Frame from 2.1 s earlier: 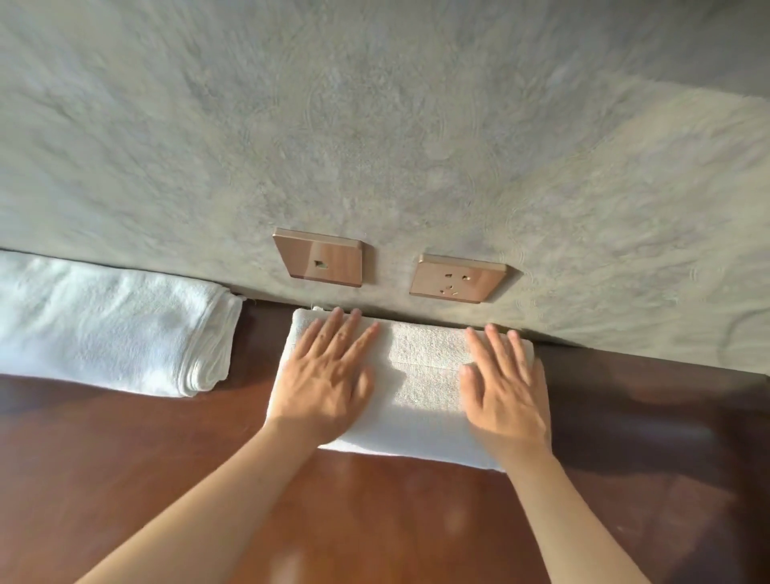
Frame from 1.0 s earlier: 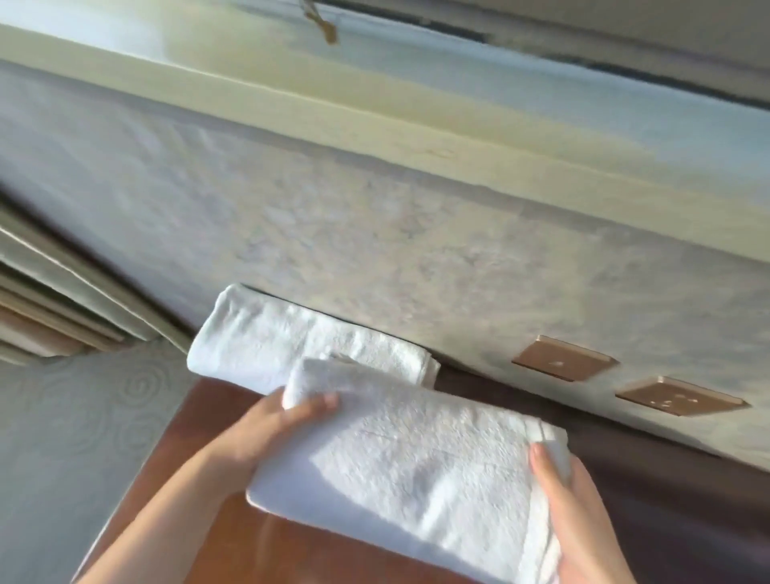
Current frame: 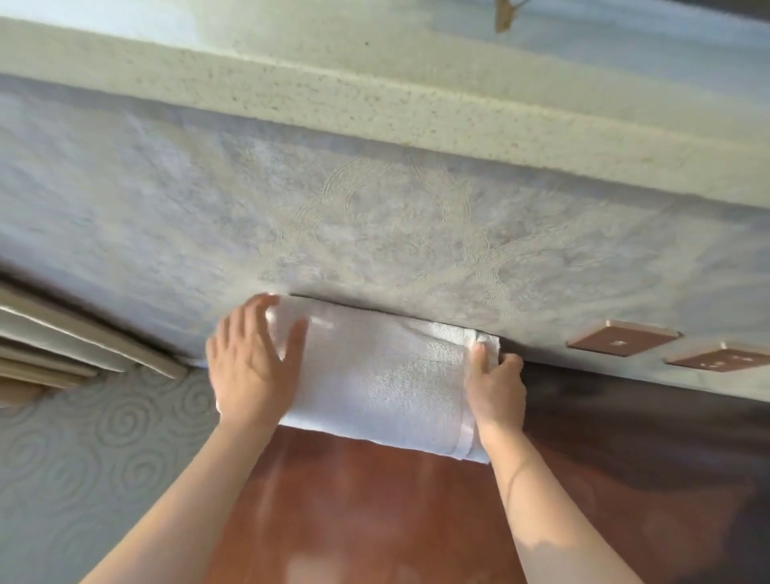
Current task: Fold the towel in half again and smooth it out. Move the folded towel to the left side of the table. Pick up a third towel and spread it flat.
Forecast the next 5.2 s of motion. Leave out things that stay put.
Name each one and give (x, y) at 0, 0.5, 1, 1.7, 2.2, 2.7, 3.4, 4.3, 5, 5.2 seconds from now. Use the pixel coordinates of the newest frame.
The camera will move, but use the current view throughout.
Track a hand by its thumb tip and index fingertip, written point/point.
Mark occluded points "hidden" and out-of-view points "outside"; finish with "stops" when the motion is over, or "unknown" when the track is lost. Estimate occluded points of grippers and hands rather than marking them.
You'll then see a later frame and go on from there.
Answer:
left hand: (302, 320)/(276, 300) (390, 375)/(388, 337) (418, 406)/(404, 357) outside unknown
right hand: (483, 342)/(497, 362) (408, 375)/(422, 337) (449, 415)/(472, 360) outside unknown

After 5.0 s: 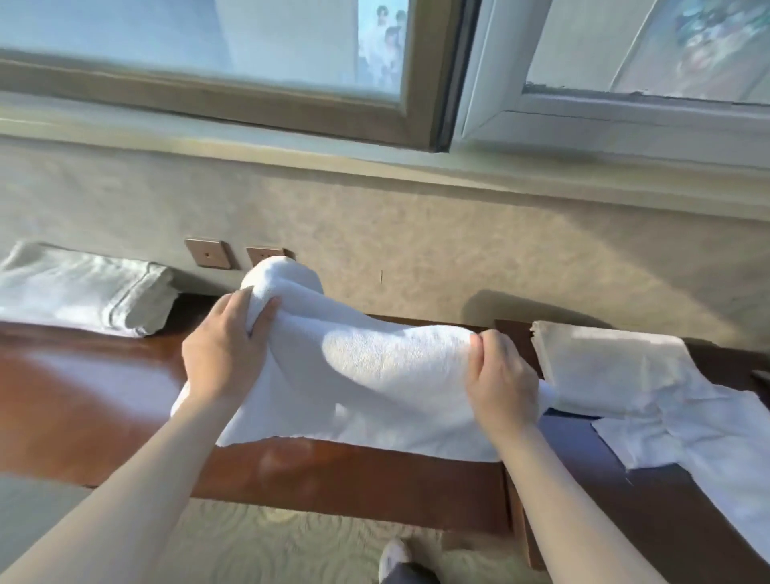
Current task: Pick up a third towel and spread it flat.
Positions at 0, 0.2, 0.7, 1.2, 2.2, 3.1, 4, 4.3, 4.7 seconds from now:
white towel with frayed edge: (359, 379) (318, 371) (316, 370) (298, 369) (318, 373) (318, 369) (311, 380) stops
left hand: (266, 298)/(254, 306) (250, 319)/(229, 298) (342, 385)/(344, 362) (373, 392)/(370, 363) (375, 392)/(374, 364) stops
right hand: (484, 335)/(486, 355) (411, 328)/(418, 339) (364, 408)/(378, 378) (408, 394)/(440, 395) (405, 402)/(410, 400) (423, 342)/(426, 336) (385, 391)/(399, 372) (402, 401)/(427, 385) (377, 425)/(394, 395)

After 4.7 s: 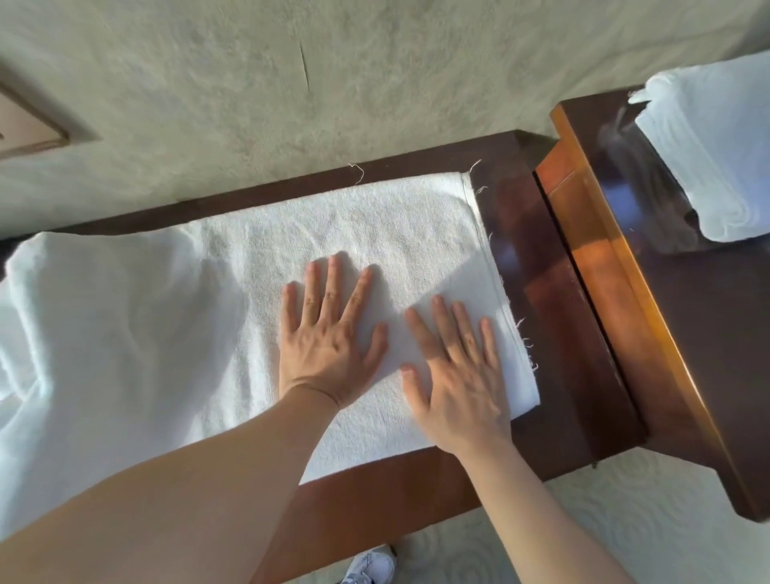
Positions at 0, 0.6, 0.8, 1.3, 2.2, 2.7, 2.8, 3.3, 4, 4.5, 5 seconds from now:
white towel with frayed edge: (247, 343) (247, 343) (247, 343) (242, 354) (182, 364) (211, 360) stops
left hand: (383, 323)/(363, 265) (238, 368)/(265, 333) (58, 392)/(96, 358) outside outside outside (4, 448)/(4, 384) (123, 421)/(125, 358) (131, 422)/(134, 359) (2, 463)/outside (125, 352)/(112, 295)
right hand: (407, 368)/(417, 310) (291, 407)/(314, 354) (173, 439)/(202, 384) (89, 510)/(163, 516) outside outside (49, 450)/(54, 434) (168, 393)/(231, 347) (184, 414)/(213, 348) (181, 415)/(206, 347) (187, 413)/(212, 348)

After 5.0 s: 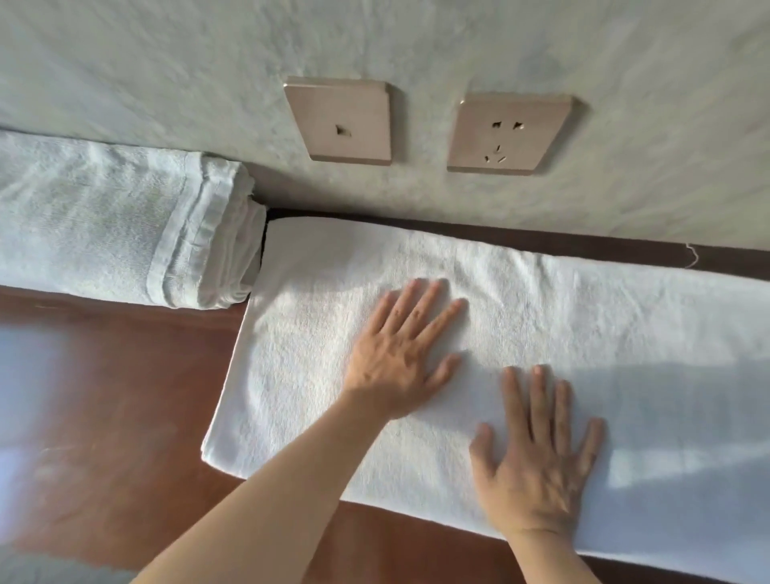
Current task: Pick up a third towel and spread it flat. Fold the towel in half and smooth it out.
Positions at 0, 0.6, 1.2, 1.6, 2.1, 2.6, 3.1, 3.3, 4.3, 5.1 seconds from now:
white towel with frayed edge: (517, 391) (517, 391) (517, 391) (517, 391) (517, 391) (517, 391) (517, 391) (545, 408) (445, 401) (388, 384)
left hand: (457, 352)/(454, 297) (348, 405)/(337, 349) (330, 271)/(317, 230) (454, 432)/(455, 374) (454, 429)/(451, 371) (590, 398)/(579, 340) (636, 439)/(628, 377) (755, 519)/(756, 448) (373, 263)/(421, 268) (381, 433)/(364, 379)
right hand: (489, 428)/(519, 376) (487, 430)/(517, 374) (488, 430)/(517, 375) (489, 427)/(519, 372) (491, 423)/(514, 373) (704, 327)/(712, 286) outside outside (325, 463)/(359, 451) (426, 350)/(412, 320)

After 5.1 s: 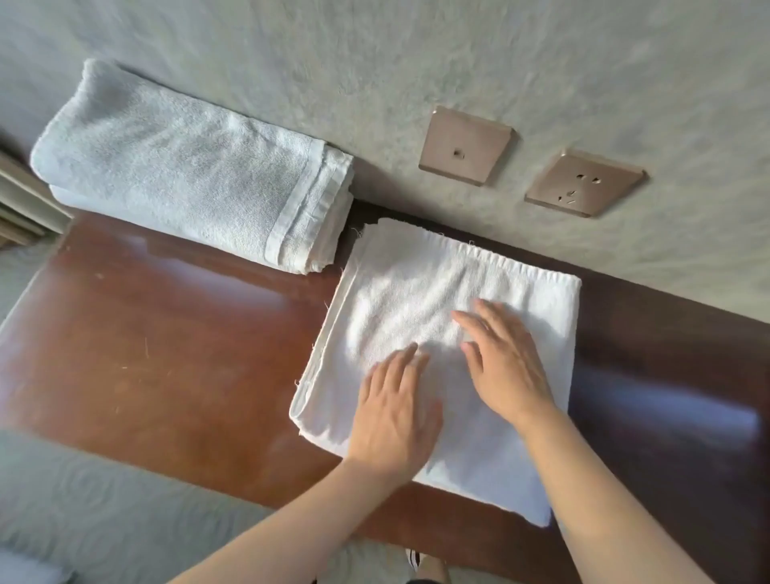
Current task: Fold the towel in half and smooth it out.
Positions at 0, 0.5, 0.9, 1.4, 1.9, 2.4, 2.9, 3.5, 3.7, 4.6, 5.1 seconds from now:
white towel with frayed edge: (445, 361) (499, 379) (489, 401) stops
left hand: (436, 399)/(423, 355) (437, 355)/(469, 334) (470, 407)/(451, 353) (469, 408)/(444, 349) (478, 414)/(453, 355) (408, 426)/(392, 369) (461, 346)/(465, 299) (427, 425)/(427, 371) (449, 407)/(453, 351) (584, 358)/(612, 337) (540, 390)/(565, 343)
right hand: (472, 341)/(463, 315) (511, 437)/(526, 405) (460, 323)/(444, 300) (442, 327)/(424, 296) (538, 402)/(549, 358) (496, 454)/(519, 407) (490, 458)/(514, 408) (495, 460)/(515, 407) (494, 460)/(516, 408) (485, 464)/(513, 408) (489, 458)/(510, 409)

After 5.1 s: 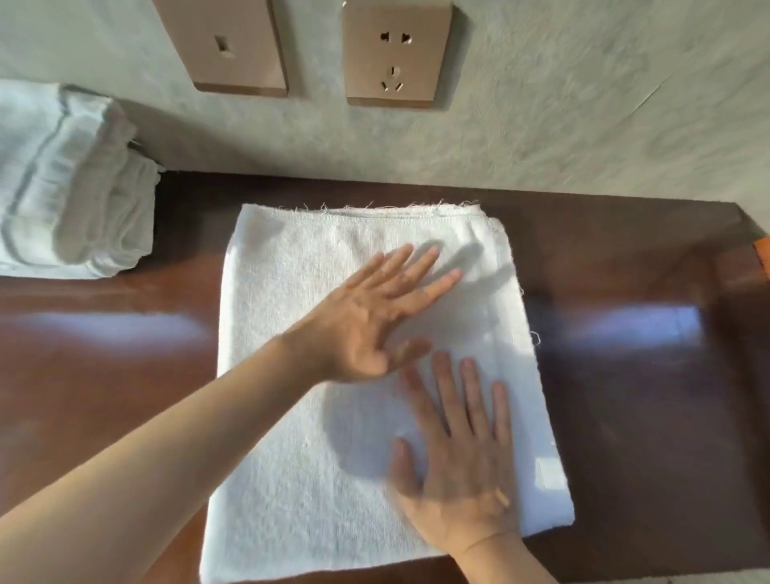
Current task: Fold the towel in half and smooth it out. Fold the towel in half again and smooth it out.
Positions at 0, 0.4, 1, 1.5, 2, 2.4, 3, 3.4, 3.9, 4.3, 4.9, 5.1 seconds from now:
white towel with frayed edge: (379, 379) (379, 379) (379, 379) (386, 371) (389, 301) (379, 245) (383, 249) (383, 249) (383, 249) (385, 263) (14, 214) outside
left hand: (432, 333)/(449, 268) (341, 274)/(329, 219) (309, 567)/(312, 471) (250, 531)/(255, 467) (213, 271)/(247, 315) (229, 155)/(267, 210) (379, 223)/(374, 192) (289, 217)/(269, 183) (288, 218)/(269, 181) (253, 218)/(230, 258) outside outside
right hand: (401, 440)/(414, 371) (404, 437)/(417, 364) (403, 435)/(415, 364) (481, 543)/(465, 439) (532, 338)/(538, 347) (459, 173)/(465, 194) (388, 242)/(385, 208) (447, 222)/(452, 184) (466, 224)/(472, 190) (471, 227)/(511, 194) (240, 116)/(348, 150) (6, 25)/(55, 17)

